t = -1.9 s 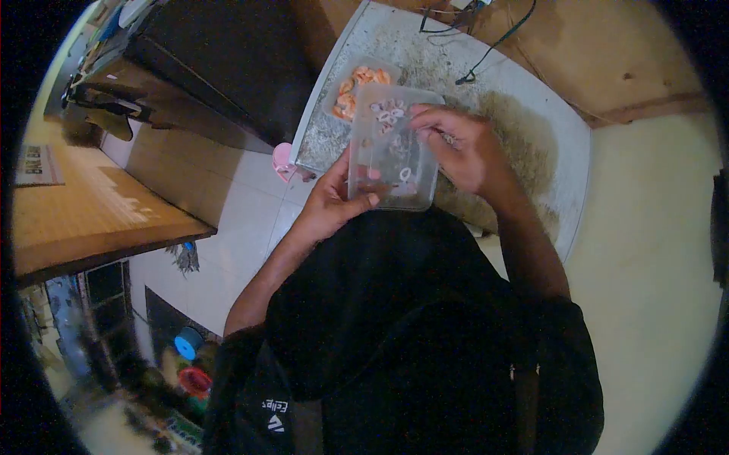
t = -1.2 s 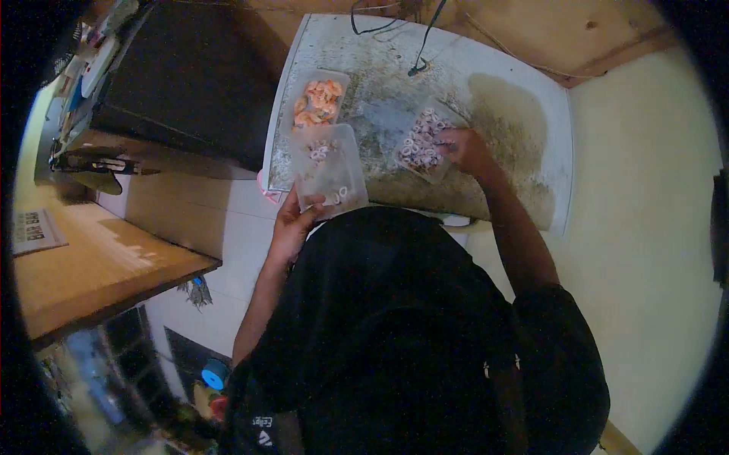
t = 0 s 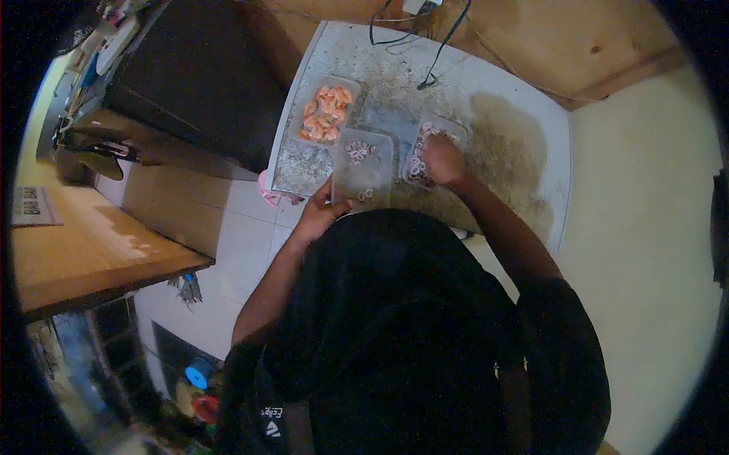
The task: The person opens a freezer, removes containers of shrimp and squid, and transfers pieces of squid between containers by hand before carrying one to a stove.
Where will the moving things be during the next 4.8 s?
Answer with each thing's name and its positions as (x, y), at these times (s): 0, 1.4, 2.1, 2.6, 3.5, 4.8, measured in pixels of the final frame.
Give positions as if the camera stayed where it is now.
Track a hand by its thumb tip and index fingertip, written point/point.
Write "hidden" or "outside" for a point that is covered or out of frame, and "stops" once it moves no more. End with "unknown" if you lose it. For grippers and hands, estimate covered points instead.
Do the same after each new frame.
left hand: (351, 202)/(340, 168) (366, 161)/(370, 152) (365, 174)/(362, 163) (361, 175)/(368, 161) (340, 195)/(335, 170) (385, 191)/(396, 178)
right hand: (425, 149)/(429, 144) (393, 145)/(390, 141) (374, 172)/(370, 164) (458, 135)/(455, 129) (432, 147)/(441, 136) (430, 173)/(436, 149)

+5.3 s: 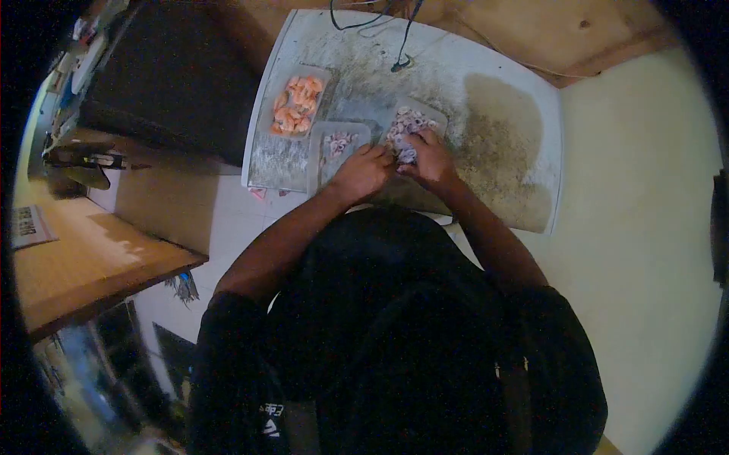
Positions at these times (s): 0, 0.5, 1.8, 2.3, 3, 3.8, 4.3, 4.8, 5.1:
left hand: (384, 173)/(393, 162) (387, 174)/(394, 163) (388, 172)/(394, 162) (386, 149)/(388, 139) (373, 177)/(381, 167) (380, 171)/(384, 165) (380, 169)/(384, 164) (382, 169)/(382, 166) (388, 172)/(387, 164)
right hand: (400, 168)/(408, 135) (418, 160)/(415, 127) (441, 130)/(438, 115) (399, 148)/(395, 124) (410, 164)/(409, 137) (404, 157)/(408, 132) (405, 156)/(408, 142) (399, 150)/(403, 135) (409, 141)/(412, 123)

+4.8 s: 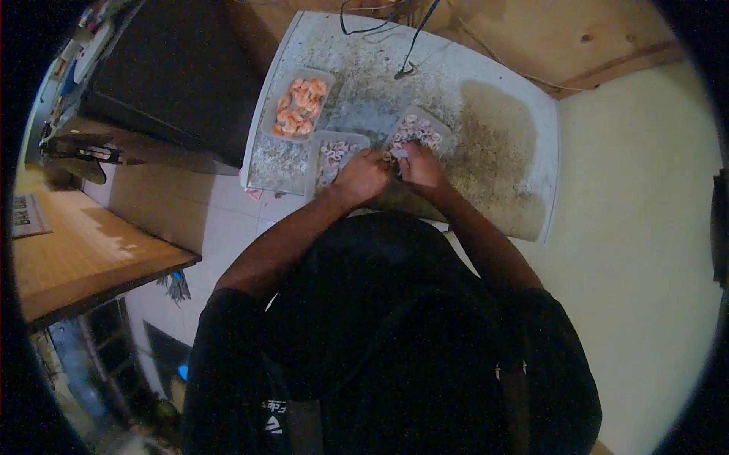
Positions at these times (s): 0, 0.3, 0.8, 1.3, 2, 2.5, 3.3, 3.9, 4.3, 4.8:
clump of squid rings: hidden (416, 148) (417, 142) (418, 140) (417, 142) (436, 151) hidden hidden hidden hidden
left hand: (382, 175)/(383, 171) (389, 177)/(387, 170) (416, 153)/(413, 143) (416, 144)/(416, 140) (410, 134)/(415, 139) (413, 145)/(414, 135) (326, 159)/(326, 147) (360, 180)/(372, 170) (342, 175)/(350, 161) (310, 170)/(316, 160)
right hand: (400, 156)/(404, 141) (410, 148)/(413, 130) (420, 143)/(415, 129) (425, 139)/(419, 130) (428, 145)/(425, 132) (446, 149)/(432, 141) (433, 132)/(430, 117) (416, 150)/(408, 124) (403, 160)/(399, 145) (411, 149)/(408, 141)

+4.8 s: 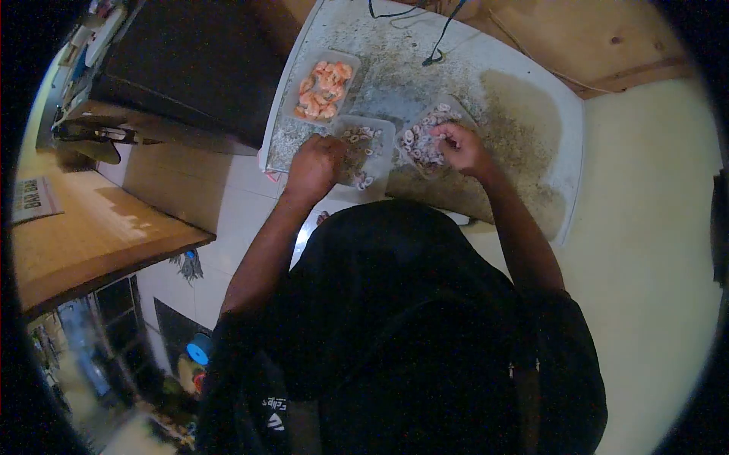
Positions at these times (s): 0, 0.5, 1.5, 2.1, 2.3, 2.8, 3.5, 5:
left hand: (333, 155)/(340, 145) (355, 150)/(363, 137) (448, 136)/(451, 122) (443, 134)/(444, 122) (420, 123)/(428, 115) (370, 129)/(377, 122) (338, 136)/(351, 122) (341, 152)/(343, 143)
right hand: (437, 139)/(435, 131) (449, 126)/(442, 125) (458, 135)/(455, 126) (452, 121)/(447, 116) (459, 120)/(454, 117) (456, 127)/(451, 121) (404, 139)/(400, 127) (378, 127)/(361, 136)

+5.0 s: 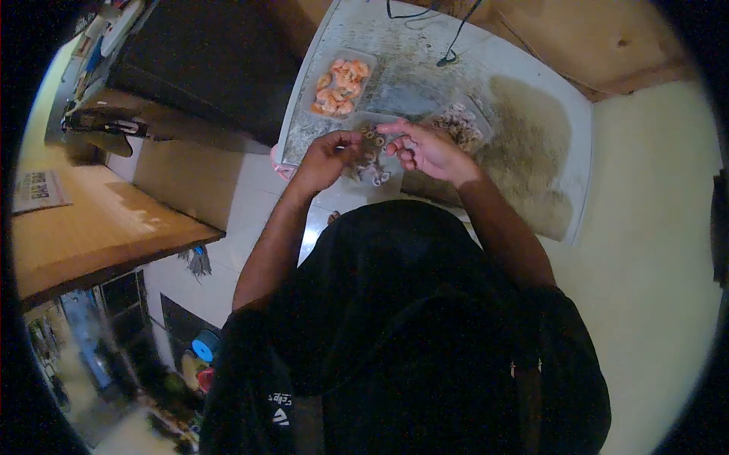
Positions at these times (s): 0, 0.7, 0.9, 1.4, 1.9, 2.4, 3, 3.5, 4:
left hand: (358, 146)/(360, 138) (411, 178)/(418, 168) (424, 152)/(431, 143) (417, 147)/(424, 141) (356, 162)/(357, 148) (436, 138)/(437, 124) (371, 139)/(372, 137) (328, 127)/(329, 117) (340, 168)/(339, 157)
right hand: (396, 122)/(379, 131) (429, 146)/(400, 157) (459, 154)/(458, 142) (474, 140)/(473, 126) (469, 144)/(473, 135) (458, 127)/(452, 129) (411, 146)/(403, 140) (398, 124)/(394, 117) (477, 145)/(479, 138)

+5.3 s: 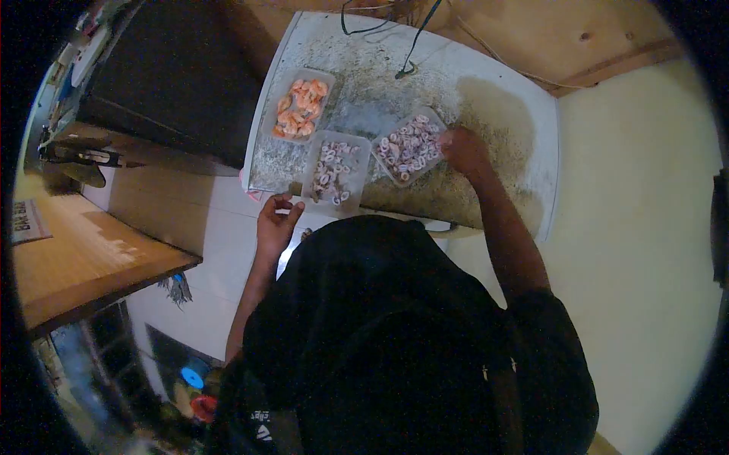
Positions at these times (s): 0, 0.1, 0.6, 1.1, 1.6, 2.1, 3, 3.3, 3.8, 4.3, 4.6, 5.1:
clear plastic container with a few squid rings: (336, 172) (336, 172) (336, 173) (336, 174) (325, 171) (288, 166) (172, 228) (151, 240) (164, 245) (209, 182) (264, 200) (112, 103)
left hand: (300, 201)/(288, 192) (307, 205)/(297, 201) (313, 202)/(304, 199) (311, 204)/(306, 193) (306, 209)/(301, 192) (287, 206)/(276, 182) (178, 259)/(174, 238) (161, 265)/(161, 252) (184, 254)/(175, 252) (222, 194)/(210, 188) (274, 207)/(268, 202) (117, 115)/(118, 113)
right hand: (441, 141)/(445, 139) (441, 143)/(447, 141) (450, 135)/(452, 134) (422, 134)/(425, 131) (391, 133)/(392, 123) (391, 162)/(400, 133) (178, 212)/(178, 188) (180, 221)/(180, 213) (257, 198)/(254, 193) (354, 197)/(353, 194) (402, 170)/(399, 168) (217, 116)/(223, 114)

